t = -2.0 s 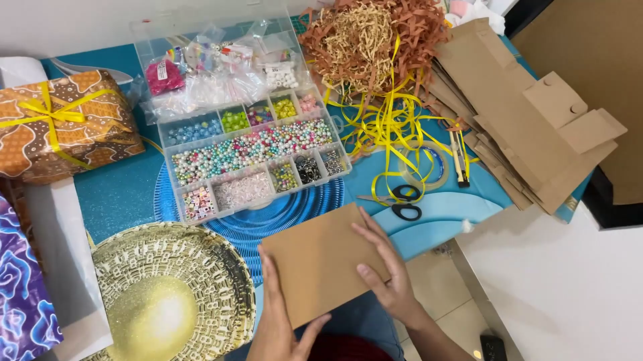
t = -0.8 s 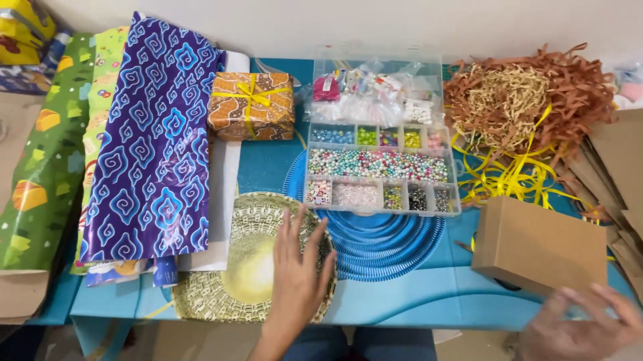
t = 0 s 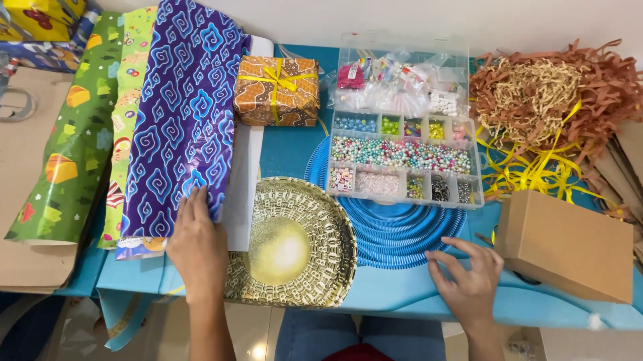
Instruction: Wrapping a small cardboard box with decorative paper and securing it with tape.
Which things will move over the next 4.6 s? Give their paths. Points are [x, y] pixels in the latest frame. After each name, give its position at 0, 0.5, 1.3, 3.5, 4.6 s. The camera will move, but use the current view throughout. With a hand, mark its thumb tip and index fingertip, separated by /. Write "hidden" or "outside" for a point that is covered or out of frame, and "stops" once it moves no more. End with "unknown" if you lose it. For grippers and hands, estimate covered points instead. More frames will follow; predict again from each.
green cartoon-print wrapping paper: [70, 140] [70, 140] [70, 140] hidden [385, 186]
purple wrapping paper with blue clouds: [183, 125] [161, 121] [192, 131] stops
left hand: [203, 225]/[202, 188] [180, 219]/[170, 181] [203, 251]/[153, 257] unknown
right hand: [430, 255]/[430, 255] [427, 256]/[425, 251] [426, 254]/[424, 246] [423, 256]/[420, 248] [459, 275]/[455, 238]

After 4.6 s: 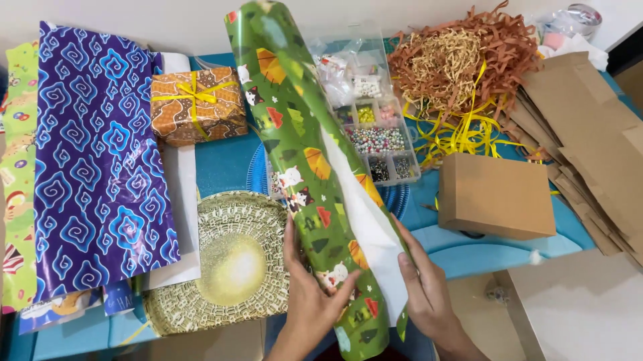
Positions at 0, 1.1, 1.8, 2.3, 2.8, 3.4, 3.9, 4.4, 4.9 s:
small brown cardboard box: [496, 196] [496, 196] [496, 196] [496, 196] [496, 196] [502, 200] [355, 287] [366, 247] [346, 260]
green cartoon-print wrapping paper: [316, 186] [348, 209] [316, 214] [317, 214] [312, 205] [315, 206] [312, 186] [314, 246] [331, 253]
left hand: [358, 275]/[283, 224] [285, 267]/[299, 260] [256, 286]/[273, 282] [240, 286]/[272, 278] [247, 307]/[289, 275] [305, 345]/[306, 286] [292, 331]/[307, 324] outside outside/[313, 359]
right hand: [403, 254]/[396, 219] [423, 247]/[406, 226] [415, 282]/[444, 258] unknown

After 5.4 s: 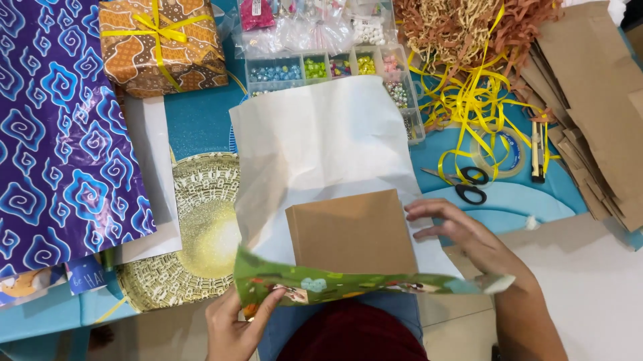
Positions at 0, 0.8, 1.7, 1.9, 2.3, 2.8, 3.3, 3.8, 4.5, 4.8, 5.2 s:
green cartoon-print wrapping paper: [337, 191] [334, 211] [327, 211] [330, 213] [326, 212] [332, 207] [334, 210] [336, 210] [341, 216] [340, 215] [335, 212]
left hand: [280, 294]/[273, 289] [239, 271]/[244, 291] [241, 272]/[230, 280] [282, 281]/[249, 266] [396, 297]/[354, 205] [392, 290]/[353, 203] [392, 294]/[360, 204] [396, 306]/[361, 201] [310, 236]/[295, 202] [308, 226]/[295, 213] [304, 214]/[289, 213]
right hand: [447, 222]/[413, 215] [439, 227]/[447, 242] [427, 228]/[432, 240] [427, 230]/[433, 241] [424, 232]/[417, 211] [449, 217]/[459, 190] [404, 182]/[409, 160] [409, 215]/[400, 198] [395, 232]/[402, 203] [396, 213]/[402, 206] [388, 201]/[401, 196]

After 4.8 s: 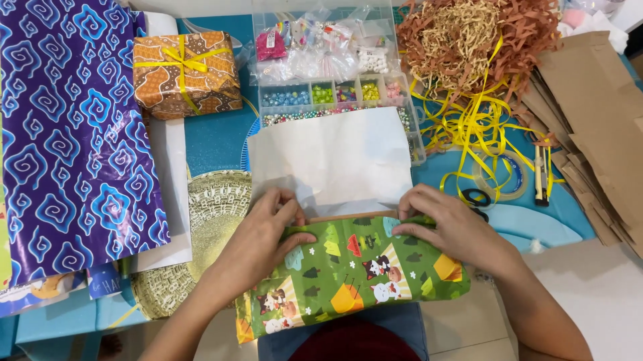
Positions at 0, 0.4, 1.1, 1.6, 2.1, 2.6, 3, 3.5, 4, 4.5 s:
green cartoon-print wrapping paper: [344, 231] [339, 227] [338, 225] [335, 223] [338, 221] [336, 222] [336, 221] [340, 221] [336, 221] [332, 220]
left hand: [313, 240]/[300, 227] [309, 228]/[295, 227] [307, 218]/[296, 217] [407, 312]/[364, 219] [405, 310]/[360, 215] [399, 308]/[362, 218] [400, 307]/[362, 217] [400, 308]/[363, 218] [399, 308]/[362, 220] [400, 311]/[357, 220]
right hand: [397, 230]/[404, 224] [390, 218]/[402, 214] [388, 207]/[399, 206] [386, 209]/[401, 209] [421, 209]/[438, 210] [433, 210]/[454, 209] [407, 199]/[419, 156] [428, 129]/[425, 119] [276, 156]/[287, 105] [290, 135]/[317, 120]

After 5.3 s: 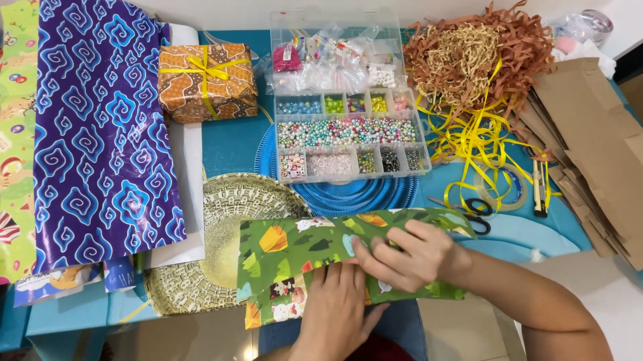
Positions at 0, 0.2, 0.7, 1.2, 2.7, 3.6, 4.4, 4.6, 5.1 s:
green cartoon-print wrapping paper: [347, 256] [353, 256] [351, 245] [358, 236] [362, 232] [353, 231] [362, 227] [358, 227] [346, 236]
left hand: [388, 307]/[358, 259] [362, 303]/[360, 265] [366, 275]/[347, 291] [359, 273]/[343, 271] [368, 269]/[373, 254] [371, 275]/[368, 263] [373, 266]/[369, 256] [373, 267]/[368, 258] [358, 278]/[355, 263]
right hand: [359, 253]/[355, 243] [379, 269]/[363, 249] [369, 261]/[361, 254] [370, 257]/[365, 249] [381, 268]/[380, 250] [419, 263]/[416, 255] [463, 214]/[478, 200] [461, 214]/[471, 204] [397, 169]/[391, 160]

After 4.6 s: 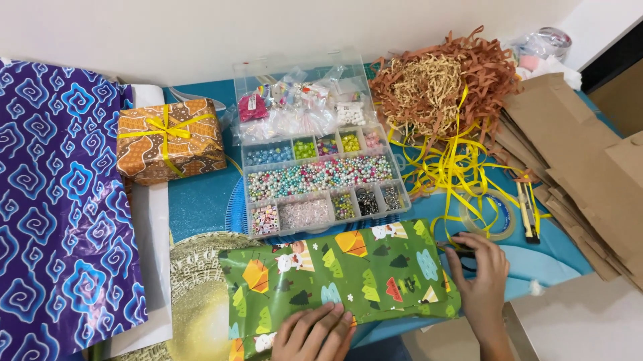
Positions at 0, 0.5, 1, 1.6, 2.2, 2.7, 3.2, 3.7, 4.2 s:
green cartoon-print wrapping paper: [337, 283] [331, 285] [335, 283] [333, 286] [332, 281] [332, 281] [329, 280] [338, 303] [338, 303]
roll of clear tape: [487, 215] [487, 215] [487, 215] [487, 215] [487, 215] [485, 214] [580, 202] [379, 275] outside
black-handled scissors: [460, 252] [460, 252] [460, 252] [460, 252] [450, 261] stops
left hand: [357, 328]/[350, 317] [348, 333]/[342, 317] [353, 328]/[346, 316] [350, 325]/[349, 311] [348, 325]/[345, 309] [348, 324]/[344, 307] [348, 326]/[342, 307] [352, 322]/[334, 300] outside/[366, 349]
right hand: [447, 254]/[455, 240] [370, 216]/[362, 206] [342, 218]/[342, 212] [445, 205]/[442, 199] [449, 265]/[448, 255] [502, 211]/[513, 212] [605, 210]/[630, 209] [412, 272]/[411, 250] outside/[379, 320]

